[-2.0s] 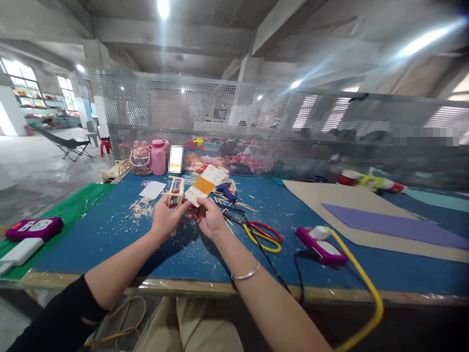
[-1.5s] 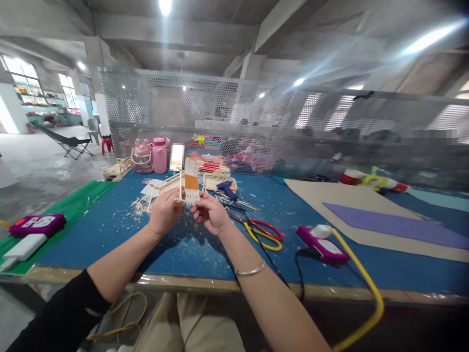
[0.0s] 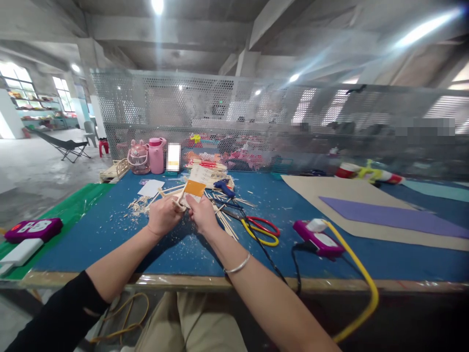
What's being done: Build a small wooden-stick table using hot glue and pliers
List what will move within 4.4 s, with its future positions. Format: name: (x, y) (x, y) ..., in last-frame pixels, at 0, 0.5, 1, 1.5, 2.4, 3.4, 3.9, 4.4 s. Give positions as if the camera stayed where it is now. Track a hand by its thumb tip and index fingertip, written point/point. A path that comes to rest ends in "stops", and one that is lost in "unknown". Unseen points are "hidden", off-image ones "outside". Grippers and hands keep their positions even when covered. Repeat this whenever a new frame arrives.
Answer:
small wooden-stick table: (180, 198) (177, 193) (173, 192) (176, 196) (172, 192) (171, 194) (169, 197) (174, 195)
left hand: (181, 204)/(180, 204) (180, 200)/(172, 192) (178, 199)/(171, 184) (179, 203)/(178, 197) (173, 203)/(180, 198) (174, 204)/(179, 202) (174, 205)/(180, 202) (177, 205)/(183, 204)
right hand: (184, 194)/(186, 197) (188, 190)/(188, 195) (193, 188)/(187, 192) (197, 185)/(192, 189) (188, 191)/(183, 195) (185, 189)/(189, 207) (187, 188)/(189, 205) unknown

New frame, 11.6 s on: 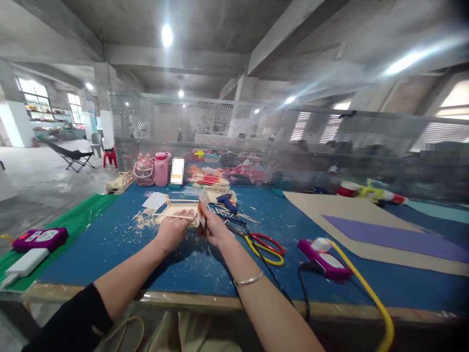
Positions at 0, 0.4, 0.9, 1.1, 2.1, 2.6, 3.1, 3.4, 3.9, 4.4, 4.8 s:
white and orange sandpaper sheet: (202, 208) (197, 208) (189, 215) (192, 212) (193, 210) (192, 214) (196, 209) (193, 211) (189, 215) (197, 209) (192, 211)
left hand: (182, 223)/(194, 217) (180, 221)/(186, 219) (179, 220)/(184, 219) stops
right hand: (200, 201)/(197, 216) (196, 203)/(189, 213) (192, 206)/(183, 214) stops

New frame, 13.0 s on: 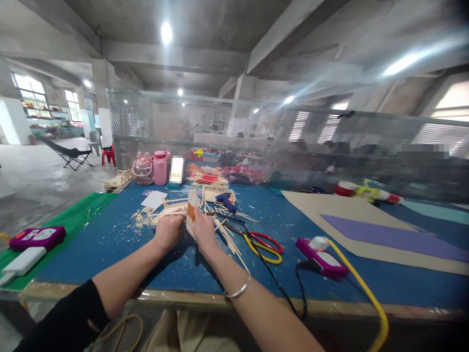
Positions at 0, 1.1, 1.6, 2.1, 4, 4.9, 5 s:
small wooden-stick table: (174, 207) (176, 209) (176, 210) (173, 209) (179, 202) (179, 216) (179, 216)
white and orange sandpaper sheet: (192, 210) (197, 206) (198, 204) (192, 209) (170, 229) (201, 204) (201, 204)
left hand: (179, 221)/(185, 223) (179, 223)/(187, 222) (179, 223)/(186, 222) (179, 222)/(184, 221) (179, 215)/(181, 213) (178, 202)/(174, 206) (178, 202)/(167, 201)
right hand: (197, 205)/(190, 220) (200, 205)/(193, 220) (199, 206)/(191, 221) (196, 207)/(189, 223) (175, 236)/(165, 237) (201, 204)/(200, 202) (201, 204)/(200, 203)

